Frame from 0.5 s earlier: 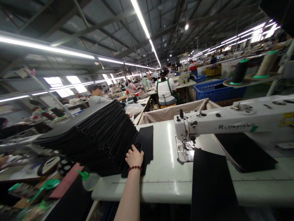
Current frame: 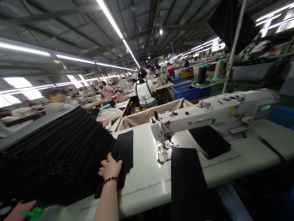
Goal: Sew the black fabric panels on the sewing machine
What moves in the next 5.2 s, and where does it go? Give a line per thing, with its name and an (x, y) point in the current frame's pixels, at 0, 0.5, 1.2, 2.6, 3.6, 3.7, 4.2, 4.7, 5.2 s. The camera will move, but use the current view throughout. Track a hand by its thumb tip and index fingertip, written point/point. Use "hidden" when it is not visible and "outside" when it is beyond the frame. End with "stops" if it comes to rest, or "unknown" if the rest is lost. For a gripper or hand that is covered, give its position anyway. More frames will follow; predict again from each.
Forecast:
black fabric panel: hidden (178, 190) (161, 178) (160, 175) (158, 162) (158, 159) (155, 149) (154, 142) (151, 137)
left hand: (120, 159)/(109, 155) (171, 183)/(176, 169) (162, 165)/(163, 152) (163, 164)/(165, 152) (162, 163)/(165, 153) (162, 163)/(165, 153) (162, 163)/(165, 153) (161, 161)/(164, 153) (161, 160)/(162, 148)

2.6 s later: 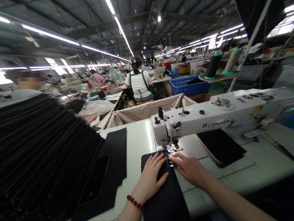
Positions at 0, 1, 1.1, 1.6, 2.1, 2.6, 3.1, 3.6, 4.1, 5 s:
black fabric panel: (163, 190) (160, 171) (159, 168) (156, 154) (154, 146) (150, 138) (150, 138) (150, 139) (152, 192) (170, 196)
small thread snips: (174, 165) (174, 164) (174, 164) (174, 164) (174, 165) (175, 164) (175, 164) (176, 164) (197, 176) (256, 212)
left hand: (166, 174)/(168, 159) (165, 173)/(168, 160) (165, 173)/(168, 160) (164, 172)/(168, 160) (164, 170)/(167, 159) (164, 168)/(164, 154) (163, 167)/(162, 151) (163, 166)/(160, 150) (170, 211)/(161, 183) (216, 199)/(217, 191)
right hand: (179, 167)/(170, 159) (179, 166)/(170, 158) (179, 167)/(170, 159) (179, 167)/(170, 159) (179, 167)/(170, 159) (180, 167)/(170, 159) (180, 167)/(170, 159) (179, 166)/(172, 159) (181, 166)/(175, 160) (249, 206)/(242, 209)

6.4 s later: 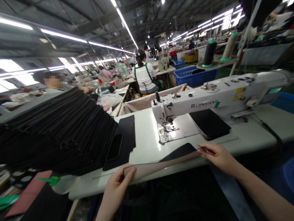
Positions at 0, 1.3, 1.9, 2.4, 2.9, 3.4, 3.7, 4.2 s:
black fabric panel: (163, 163) (34, 99) (59, 92) stops
black fabric panel: (210, 123) (210, 123) (210, 121) (174, 156) (161, 160) (161, 154) stops
small thread snips: (205, 150) hidden (214, 135) (190, 138) (171, 139) stops
left hand: (135, 171)/(137, 168) outside (141, 145)/(149, 136) (178, 167)/(181, 151) (163, 151)/(164, 140) (164, 145)/(164, 134) stops

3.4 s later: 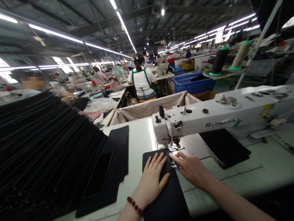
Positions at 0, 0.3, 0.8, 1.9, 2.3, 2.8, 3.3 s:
black fabric panel: (164, 189) (164, 189) (165, 188) (162, 177) (160, 166) (156, 152) (153, 143)

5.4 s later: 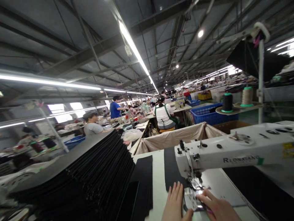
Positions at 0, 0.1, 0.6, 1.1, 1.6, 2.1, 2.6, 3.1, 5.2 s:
black fabric panel: (174, 169) (173, 168) (169, 209) outside outside outside outside outside (109, 137)
small thread snips: (204, 208) (204, 209) (206, 204) outside outside outside outside outside (283, 217)
left hand: (191, 214)/(182, 186) (191, 214)/(182, 186) (194, 217)/(181, 196) outside outside outside outside outside (139, 210)/(151, 202)
right hand: (213, 211)/(197, 198) (213, 211)/(197, 198) (212, 207)/(199, 196) outside outside outside outside outside outside/(273, 209)

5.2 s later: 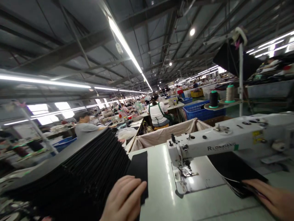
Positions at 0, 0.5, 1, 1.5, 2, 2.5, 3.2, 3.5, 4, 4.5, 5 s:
black fabric panel: (235, 169) outside (175, 219) (180, 205) (181, 205) (181, 206) (180, 202) (179, 197) (177, 189) (173, 175) (170, 166)
small thread snips: (250, 188) (216, 187) (188, 185) stops
left hand: (134, 194)/(145, 186) outside/(210, 210) (178, 220)/(175, 197) (185, 197)/(183, 179) unknown
right hand: (255, 195)/(243, 183) outside (193, 188)/(184, 179) stops

